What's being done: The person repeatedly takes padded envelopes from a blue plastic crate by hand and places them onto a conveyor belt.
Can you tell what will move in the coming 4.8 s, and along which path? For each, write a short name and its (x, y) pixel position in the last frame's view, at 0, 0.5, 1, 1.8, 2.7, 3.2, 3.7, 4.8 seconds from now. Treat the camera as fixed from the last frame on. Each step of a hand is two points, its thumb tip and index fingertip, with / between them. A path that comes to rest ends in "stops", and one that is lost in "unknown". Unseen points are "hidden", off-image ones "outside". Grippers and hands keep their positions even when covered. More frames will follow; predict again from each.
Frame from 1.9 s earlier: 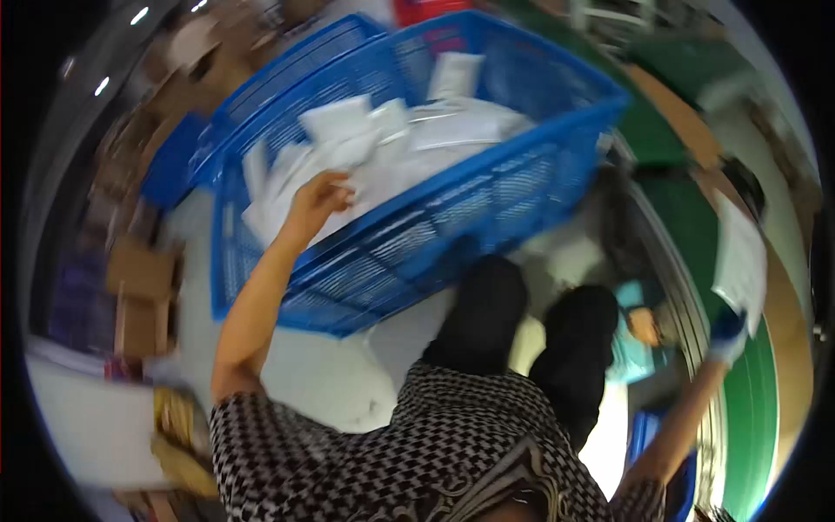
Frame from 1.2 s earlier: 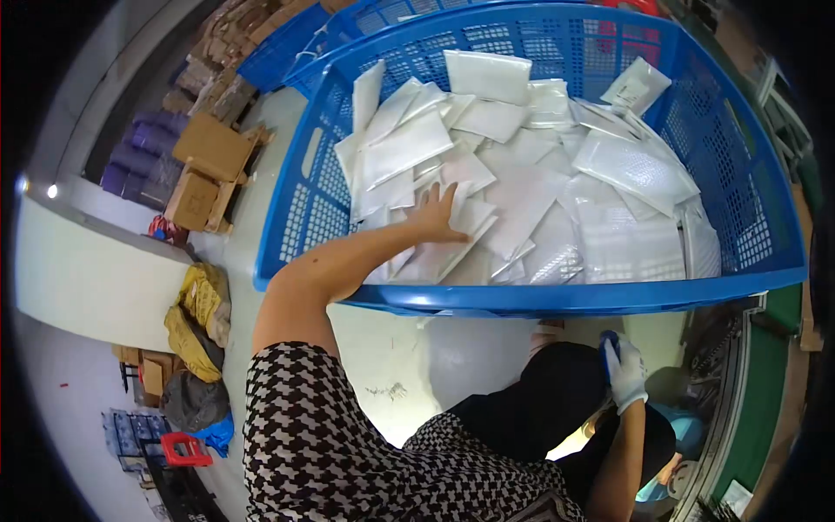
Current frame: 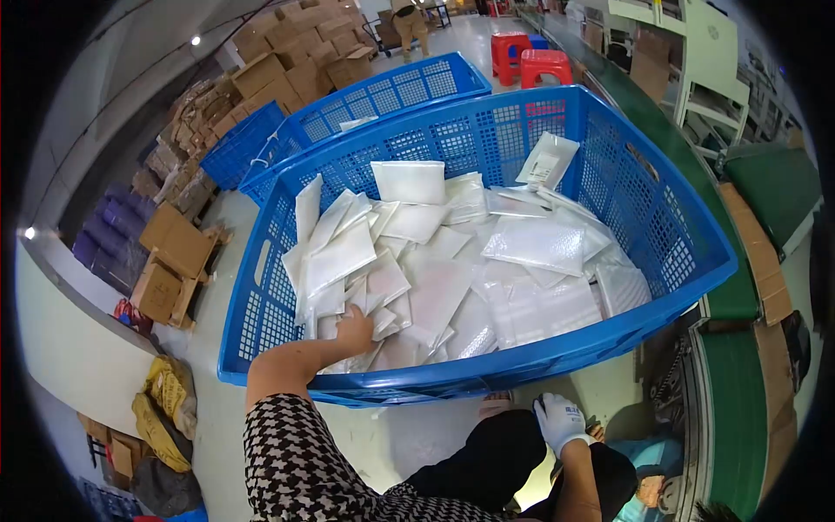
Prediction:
white padded envelope: hidden hidden hidden hidden hidden outside outside (728, 510)
white padded envelope: (370, 321) (343, 298) (278, 415) outside outside outside outside outside
left hand: (368, 340)/(361, 323) (340, 310)/(333, 297) (220, 410)/(208, 309) (538, 511)/(565, 481) (540, 514)/(569, 484) (543, 513)/(569, 480) (548, 507)/(555, 492) (548, 505)/(553, 499)
right hand: (538, 404)/(547, 407) (545, 412)/(550, 413) (569, 464)/(562, 455) outside outside outside outside outside

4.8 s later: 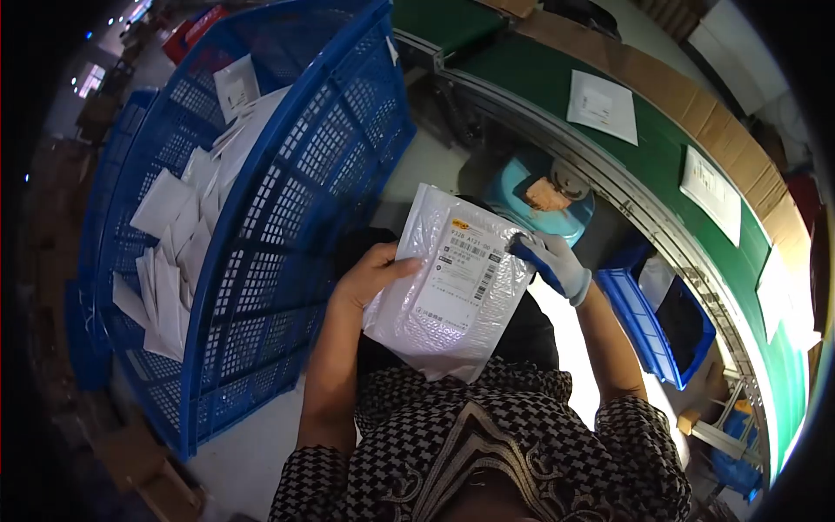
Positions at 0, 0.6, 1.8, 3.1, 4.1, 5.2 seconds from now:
white padded envelope: (450, 283) (570, 94) (570, 94) (570, 94) hidden hidden
white padded envelope: hidden (441, 282) (582, 88) (639, 119) (639, 119) hidden
left hand: (413, 269)/(420, 264) (413, 270)/(426, 255) (378, 255)/(388, 235) (195, 307)/(200, 321) (251, 207)/(256, 161) (262, 182)/(275, 158)
right hand: (518, 246)/(516, 251) (577, 169)/(566, 171) (608, 131)/(597, 133) (207, 230)/(194, 210) (227, 242)/(214, 218) (221, 248)/(214, 222)

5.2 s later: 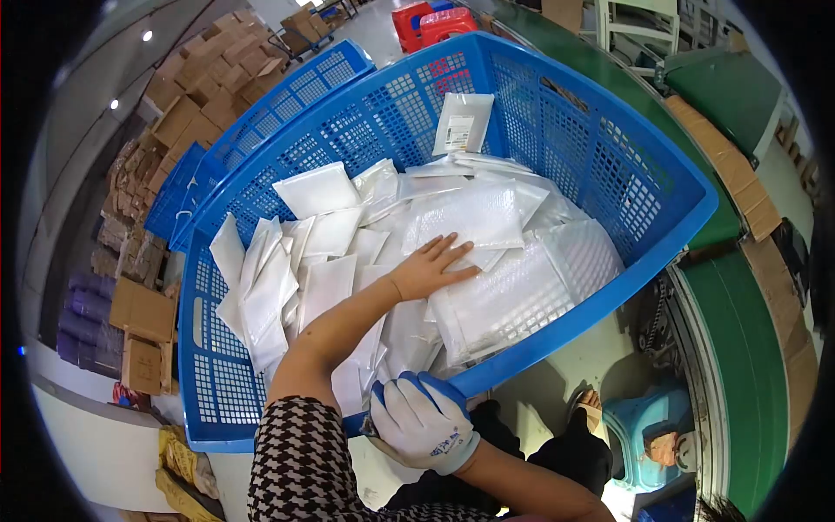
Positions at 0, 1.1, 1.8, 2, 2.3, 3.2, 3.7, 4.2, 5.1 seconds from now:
white padded envelope: hidden hidden (454, 215) (398, 233) (246, 253) (486, 514) outside outside outside
left hand: (444, 281)/(474, 273) (450, 273)/(469, 258) (435, 254)/(440, 245) (369, 260)/(368, 254) (205, 311)/(199, 304) (524, 518)/(554, 496) (557, 510)/(583, 488) (555, 505)/(579, 486) (550, 502)/(563, 487)
right hand: (370, 423)/(376, 391) (376, 432)/(373, 395) (374, 426)/(371, 391) (376, 435)/(369, 403) (458, 499)/(459, 485) outside outside outside outside

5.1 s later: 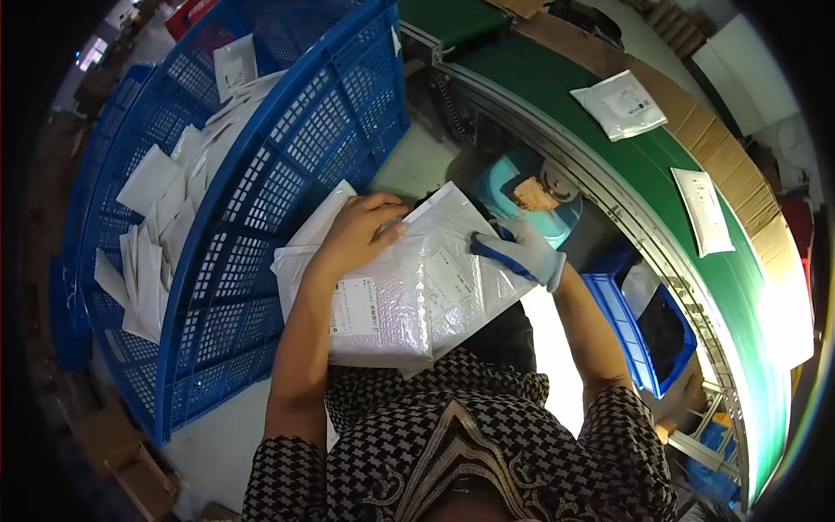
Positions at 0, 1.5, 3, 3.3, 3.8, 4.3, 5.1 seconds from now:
white padded envelope: (463, 268) (574, 89) (574, 89) (574, 89) (574, 89) (574, 89) hidden
white padded envelope: (365, 303) (349, 306) (704, 236) stops
white padded envelope: hidden (360, 229) (375, 282) (415, 247) (639, 156) stops
white padded envelope: hidden hidden hidden (348, 301) (376, 289) (453, 206) (507, 65)
left hand: (400, 231)/(404, 216) (340, 223)/(338, 185) (347, 241)/(349, 233) (339, 229)/(349, 218) (346, 231)/(357, 215) (303, 228)/(310, 220) (172, 271)/(179, 256)
right hand: (491, 232)/(499, 244) (382, 276)/(390, 242) (420, 267)/(423, 246) (483, 243)/(479, 245) (531, 211)/(517, 214) (516, 198)/(518, 212) (311, 205)/(310, 215)

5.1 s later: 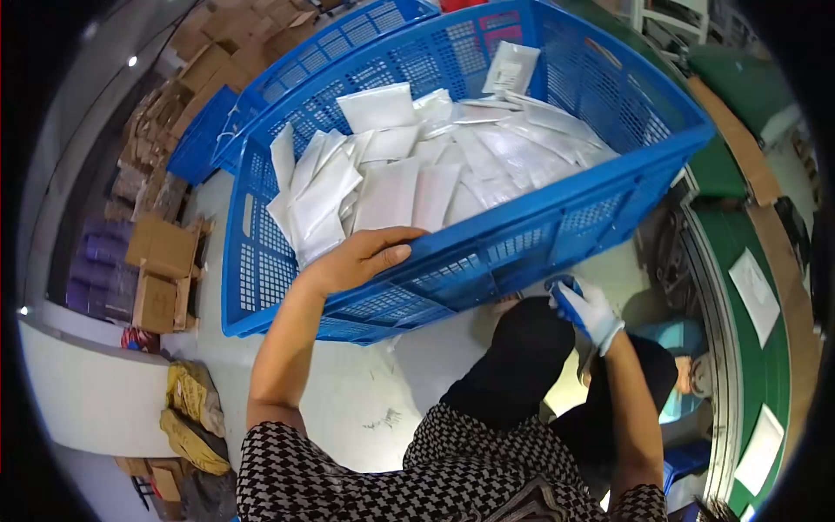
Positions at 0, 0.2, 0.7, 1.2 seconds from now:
left hand: (412, 249)/(422, 236) (421, 218)/(428, 215) (501, 163)/(530, 151) (509, 168)/(536, 151)
right hand: (565, 289)/(555, 293) (552, 277)/(546, 277) (542, 280)/(548, 267) (556, 294)/(554, 279)

